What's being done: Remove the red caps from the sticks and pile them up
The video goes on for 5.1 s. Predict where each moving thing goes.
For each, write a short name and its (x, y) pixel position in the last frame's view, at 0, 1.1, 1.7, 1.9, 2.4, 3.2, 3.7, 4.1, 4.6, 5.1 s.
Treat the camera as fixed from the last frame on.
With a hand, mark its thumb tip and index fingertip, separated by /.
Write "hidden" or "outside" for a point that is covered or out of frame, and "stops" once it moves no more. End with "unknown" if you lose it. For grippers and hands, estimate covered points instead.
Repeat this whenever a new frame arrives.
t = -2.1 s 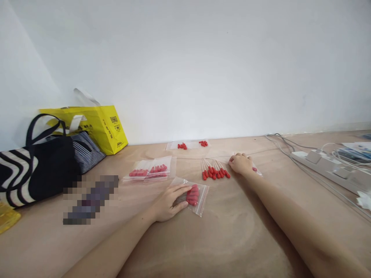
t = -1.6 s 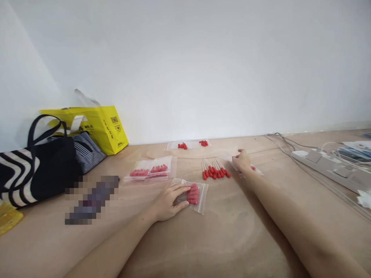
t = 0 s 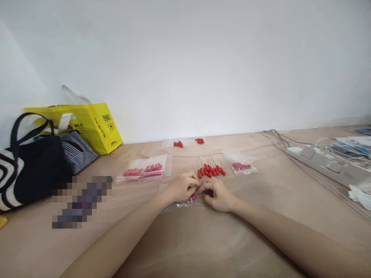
bunch of red-capped sticks: hidden hidden hidden hidden hidden hidden (189, 199) (191, 198) (193, 194) (204, 186)
left hand: (194, 187)/(199, 193) (198, 191)/(195, 195) (194, 189)/(196, 193) (194, 188)/(194, 193) (192, 188)/(195, 193) (185, 206)/(190, 187) (184, 205)/(191, 187) (184, 205)/(191, 187) (184, 205)/(190, 188) (182, 205)/(188, 189)
right hand: (206, 198)/(198, 196) (201, 200)/(198, 201) (199, 191)/(200, 194) (199, 190)/(202, 195) (200, 193)/(201, 197) (196, 192)/(194, 190) (195, 206)/(191, 195) (195, 209)/(197, 197) (197, 204)/(194, 197) (205, 183)/(207, 181)

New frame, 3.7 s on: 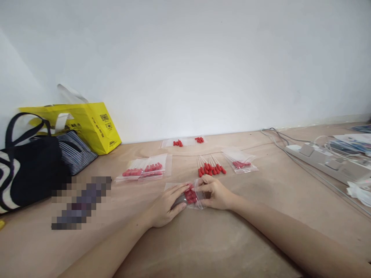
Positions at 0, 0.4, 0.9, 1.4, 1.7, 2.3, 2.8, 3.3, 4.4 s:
bunch of red-capped sticks: (190, 198) (192, 197) (194, 193) (204, 185) (229, 157) (219, 162) (221, 164) (218, 165) (218, 165)
right hand: (196, 205)/(192, 194) (196, 208)/(197, 196) (198, 203)/(195, 196) (206, 182)/(208, 180) (230, 153)/(233, 153) (217, 167)/(216, 161) (220, 164)/(221, 161) (195, 191)/(195, 190) (193, 199)/(195, 188)

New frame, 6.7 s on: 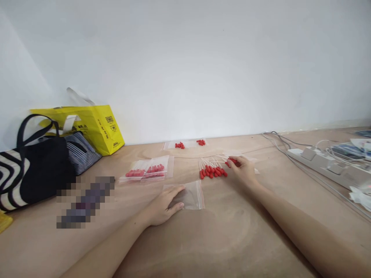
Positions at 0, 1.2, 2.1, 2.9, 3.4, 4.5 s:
clear zip bag: (185, 195) (186, 196) (193, 180) (254, 159) stops
clear zip bag: (246, 167) (246, 167) (246, 167) (245, 170) (245, 170) (193, 197)
red-capped stick: hidden hidden (179, 170) (187, 168) (190, 171) (193, 169)
left hand: (182, 204)/(186, 188) (183, 205)/(187, 189) (181, 199)/(185, 181) (190, 179)/(189, 171) (193, 176)/(193, 169) (187, 180)/(188, 176)
right hand: (229, 160)/(228, 158) (229, 167)/(227, 168) (208, 175)/(210, 180) (237, 171)/(241, 169) (237, 170)/(236, 170) (209, 181)/(209, 183)

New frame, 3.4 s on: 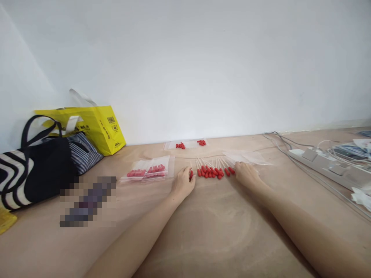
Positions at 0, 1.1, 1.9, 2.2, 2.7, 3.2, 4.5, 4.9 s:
clear zip bag: (245, 170) (195, 198) (184, 205) (185, 204) (184, 209) stops
left hand: (193, 176)/(193, 170) (187, 180)/(188, 176) (187, 214)/(196, 183) (188, 213)/(195, 182) (192, 189)/(201, 189) (194, 191)/(197, 198) stops
right hand: (238, 170)/(236, 170) (210, 181)/(210, 183) (197, 194)/(199, 191) (196, 195)/(199, 197) (199, 196)/(200, 199) (196, 198)/(201, 201) (202, 194)/(202, 198) (202, 191)/(203, 196)

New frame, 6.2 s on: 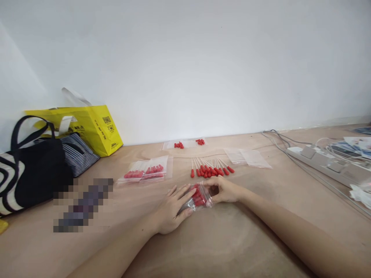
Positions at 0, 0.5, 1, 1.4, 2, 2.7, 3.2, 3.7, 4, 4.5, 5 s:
bunch of red-capped sticks: (196, 201) (196, 199) (199, 196) (205, 194) (234, 157) (224, 165) (225, 167) (225, 167) (225, 167) hidden hidden
red-capped stick: hidden hidden hidden hidden (224, 170) (234, 193) (232, 184) (238, 177) (233, 157) (225, 166) (227, 165)
right hand: (207, 206)/(199, 195) (200, 210)/(201, 198) (204, 205)/(205, 199) (209, 204)/(204, 191) (235, 154)/(237, 156) (220, 164)/(221, 161) (231, 181)/(239, 182) (232, 170)/(233, 169) (233, 158)/(235, 158) (220, 166)/(222, 167) (225, 163)/(228, 167)

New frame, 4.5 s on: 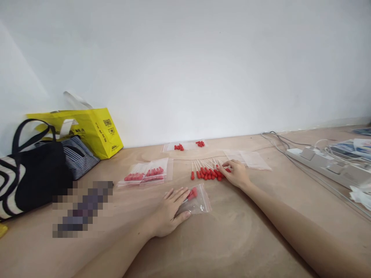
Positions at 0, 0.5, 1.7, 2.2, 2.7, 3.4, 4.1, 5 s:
clear zip bag: (191, 202) hidden (191, 202) (192, 202) (192, 202) (191, 202) (193, 202) (246, 158)
bunch of red-capped sticks: (191, 195) hidden (198, 200) (231, 159) (229, 164) (226, 168) stops
right hand: (220, 168)/(223, 169) (225, 165)/(228, 169) (198, 206)/(199, 202) (234, 160)/(233, 159) (231, 167)/(228, 165) (228, 171)/(226, 167) (202, 192)/(209, 194) (248, 158)/(253, 160)

